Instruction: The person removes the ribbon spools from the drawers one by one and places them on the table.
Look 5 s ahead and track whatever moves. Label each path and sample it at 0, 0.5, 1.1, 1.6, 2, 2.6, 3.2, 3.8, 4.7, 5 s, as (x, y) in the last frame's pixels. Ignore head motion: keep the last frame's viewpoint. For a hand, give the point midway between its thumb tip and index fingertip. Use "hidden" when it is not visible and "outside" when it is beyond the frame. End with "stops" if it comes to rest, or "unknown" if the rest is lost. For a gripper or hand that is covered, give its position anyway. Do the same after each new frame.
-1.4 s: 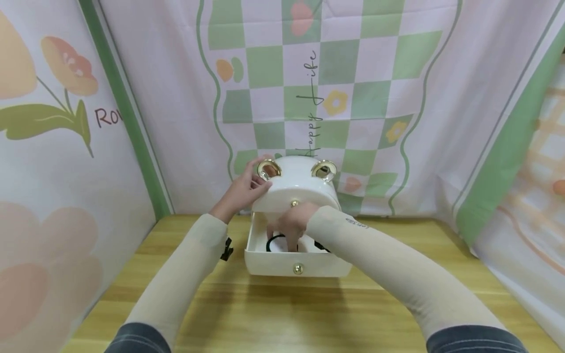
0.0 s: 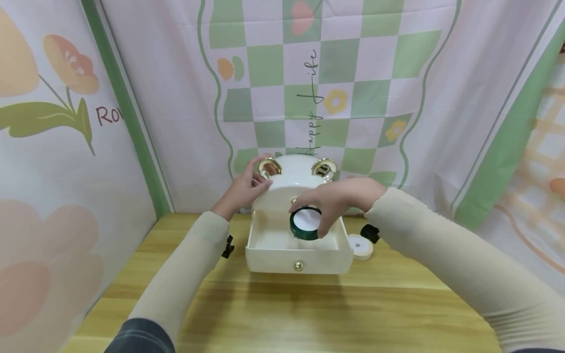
dark green ribbon spool: (306, 223) (343, 218) (375, 221) (387, 231) (392, 243) (387, 248) stops
right hand: (316, 222) (354, 218) (384, 221) (397, 230) (403, 241) (399, 246) (397, 242) (391, 227) (359, 222) (344, 236)

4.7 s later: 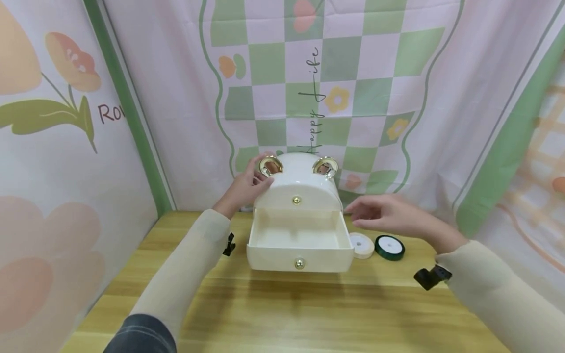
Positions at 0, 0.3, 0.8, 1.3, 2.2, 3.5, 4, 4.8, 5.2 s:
white rectangular drawer with gold knob: (299, 247) (299, 247) (299, 247) (299, 247) (299, 246) (297, 226) stops
right hand: (361, 220) (346, 234) (325, 263) (312, 272) (307, 265) (303, 233) (303, 226) (304, 224) (304, 234)

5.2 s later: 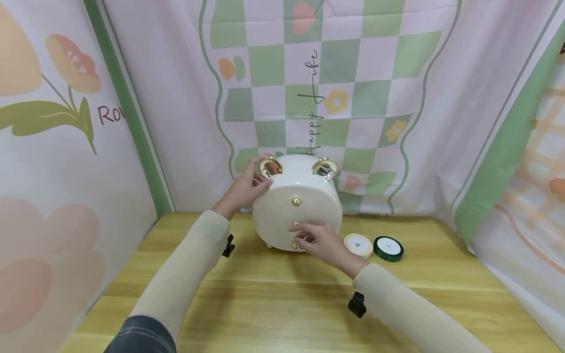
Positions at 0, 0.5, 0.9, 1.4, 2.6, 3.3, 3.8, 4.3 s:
white curved drawer with gold knob: (294, 244) (294, 244) (293, 243) (293, 243) (294, 248) (296, 258) (296, 263) (297, 267)
right hand: (304, 235) (306, 245) (304, 246) (304, 246) (303, 258) (304, 276) (305, 285) (306, 293)

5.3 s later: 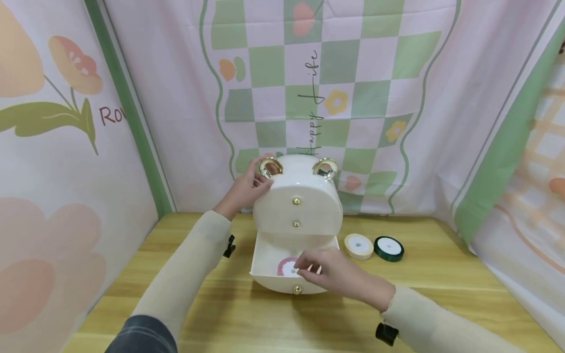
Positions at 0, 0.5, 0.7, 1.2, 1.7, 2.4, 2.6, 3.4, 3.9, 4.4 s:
pink ribbon spool: (291, 269) (291, 269) (291, 269) (291, 269) (292, 269) (296, 264) (300, 261) (335, 247) (367, 244) (405, 239)
right hand: (309, 272) (304, 263) (303, 261) (305, 269) (305, 271) (308, 268) (312, 267) (344, 248) (375, 246) (410, 240)

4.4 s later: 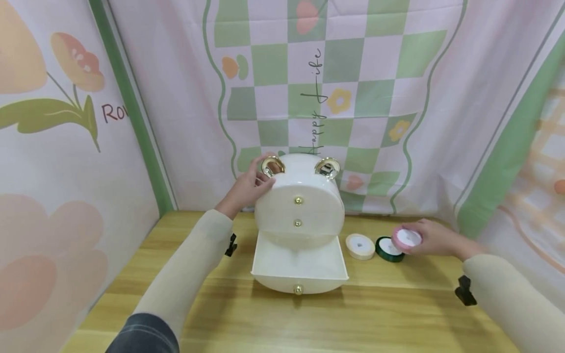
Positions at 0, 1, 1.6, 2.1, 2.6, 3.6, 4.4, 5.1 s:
pink ribbon spool: (407, 239) (422, 250) stops
right hand: (412, 240) (433, 250) (433, 248) (422, 241) (404, 239) (342, 269) (313, 295) (307, 292)

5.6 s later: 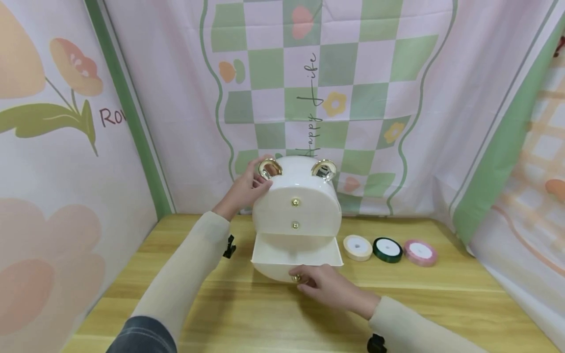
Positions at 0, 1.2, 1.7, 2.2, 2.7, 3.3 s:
white curved drawer with gold knob: (296, 261) (295, 248) (295, 246) stops
right hand: (305, 281) (305, 256) (304, 251) stops

